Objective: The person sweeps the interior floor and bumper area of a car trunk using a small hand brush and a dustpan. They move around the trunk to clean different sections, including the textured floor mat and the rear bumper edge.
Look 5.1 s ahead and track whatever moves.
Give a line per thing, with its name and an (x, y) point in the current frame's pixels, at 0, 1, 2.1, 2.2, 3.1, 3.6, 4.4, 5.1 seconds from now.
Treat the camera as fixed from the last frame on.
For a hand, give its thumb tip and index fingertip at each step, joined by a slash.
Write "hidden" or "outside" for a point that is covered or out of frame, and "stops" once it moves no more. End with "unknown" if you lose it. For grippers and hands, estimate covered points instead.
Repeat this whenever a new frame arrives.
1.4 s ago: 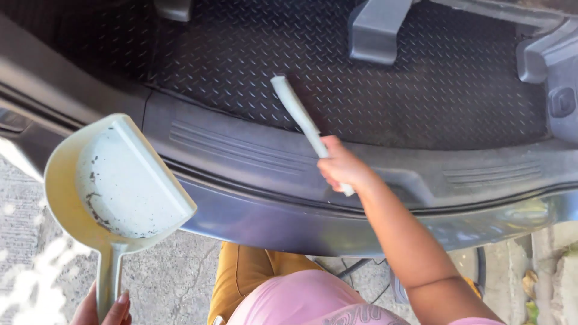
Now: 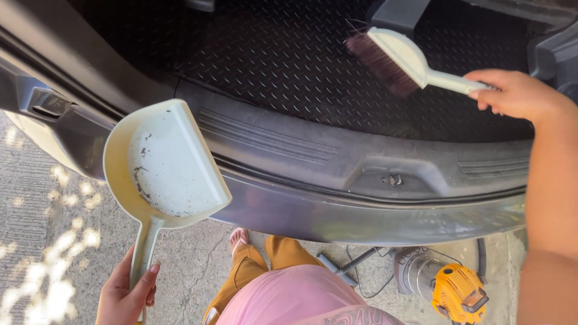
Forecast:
pale green plastic dustpan: (164, 172) (119, 218) (132, 200) (127, 200) (114, 188) (112, 189) (72, 217) (38, 242)
hand brush with dark bristles: (408, 65) (357, 117) (465, 227) (405, 221) (404, 200) (342, 218) (258, 179) (246, 163)
left hand: (156, 269)/(142, 241) (118, 318)/(104, 289) (88, 304)/(85, 265) (82, 305)/(81, 268) (75, 297)/(74, 262) (65, 298)/(66, 260) unknown
right hand: (476, 95)/(462, 89) (397, 152)/(397, 143) (472, 288)/(485, 281) (411, 285)/(419, 271) (417, 274)/(429, 259) (355, 291)/(362, 275) (315, 216)/(314, 198) (306, 201)/(303, 184)

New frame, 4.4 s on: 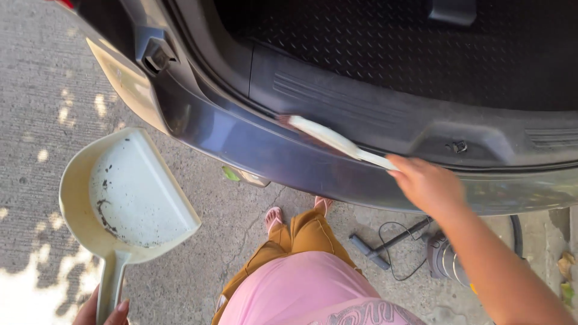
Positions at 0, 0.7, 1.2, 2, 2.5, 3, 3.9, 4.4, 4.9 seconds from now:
pale green plastic dustpan: (167, 169) (137, 191) (139, 198) (151, 191) (116, 196) (111, 185) (187, 145) (217, 126) (227, 111)
hand brush with dark bristles: (332, 140) (322, 122) (216, 76) (237, 103) (228, 183) (244, 163) (399, 201) (337, 212) (416, 214)
right hand: (394, 173)/(390, 158) (385, 158)/(379, 143) (309, 90)/(303, 79) (327, 117)/(306, 103) (303, 182)/(277, 174) (309, 203)/(290, 180) (432, 260)/(429, 232) (373, 265)/(371, 248) (435, 268)/(440, 249)

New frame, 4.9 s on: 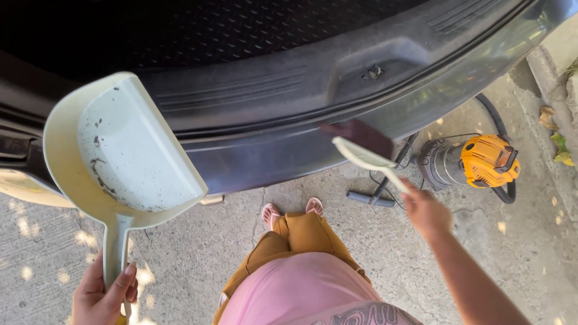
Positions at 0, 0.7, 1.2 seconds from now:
pale green plastic dustpan: (120, 161) (112, 157) (97, 162)
hand brush with dark bristles: (368, 153) (246, 165) (320, 176)
right hand: (406, 195)/(403, 175) (303, 196)/(292, 178) (372, 221)/(366, 200)

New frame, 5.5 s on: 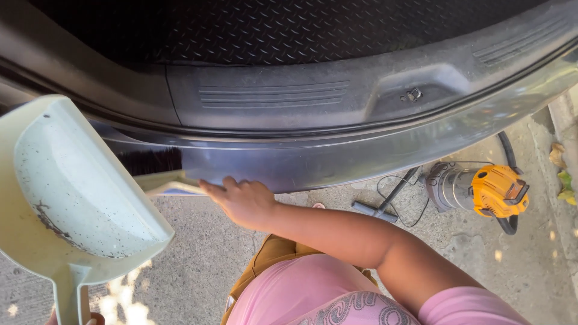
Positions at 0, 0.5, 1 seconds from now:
hand brush with dark bristles: (161, 177) (269, 179) (481, 188)
right hand: (216, 196)/(202, 183) (318, 214)/(307, 196) (459, 240)/(471, 229)

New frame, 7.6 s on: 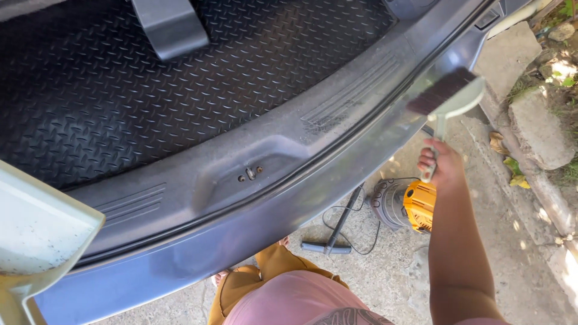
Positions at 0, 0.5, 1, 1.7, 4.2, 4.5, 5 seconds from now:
pale green plastic dustpan: hidden hidden (2, 246) outside outside outside outside
hand brush with dark bristles: (450, 101) (454, 82) (444, 124) (329, 216) outside outside outside
right hand: (434, 140)/(428, 145) (441, 121)/(443, 119) (417, 168)/(416, 171) (324, 259)/(319, 267) outside outside outside

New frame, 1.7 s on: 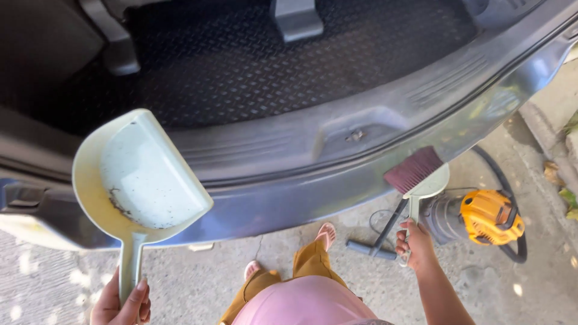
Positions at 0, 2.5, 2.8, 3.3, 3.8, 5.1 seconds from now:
pale green plastic dustpan: (137, 184) outside outside outside outside outside
hand brush with dark bristles: (420, 181) (118, 130) (106, 173) outside (144, 203) (32, 103)
left hand: (143, 285)/(129, 260) outside outside outside outside outside
right hand: (411, 220)/(405, 228) (173, 129)/(168, 124) (184, 154)/(165, 147) (96, 206)/(85, 183) (200, 247)/(214, 243) (59, 218)/(74, 218)

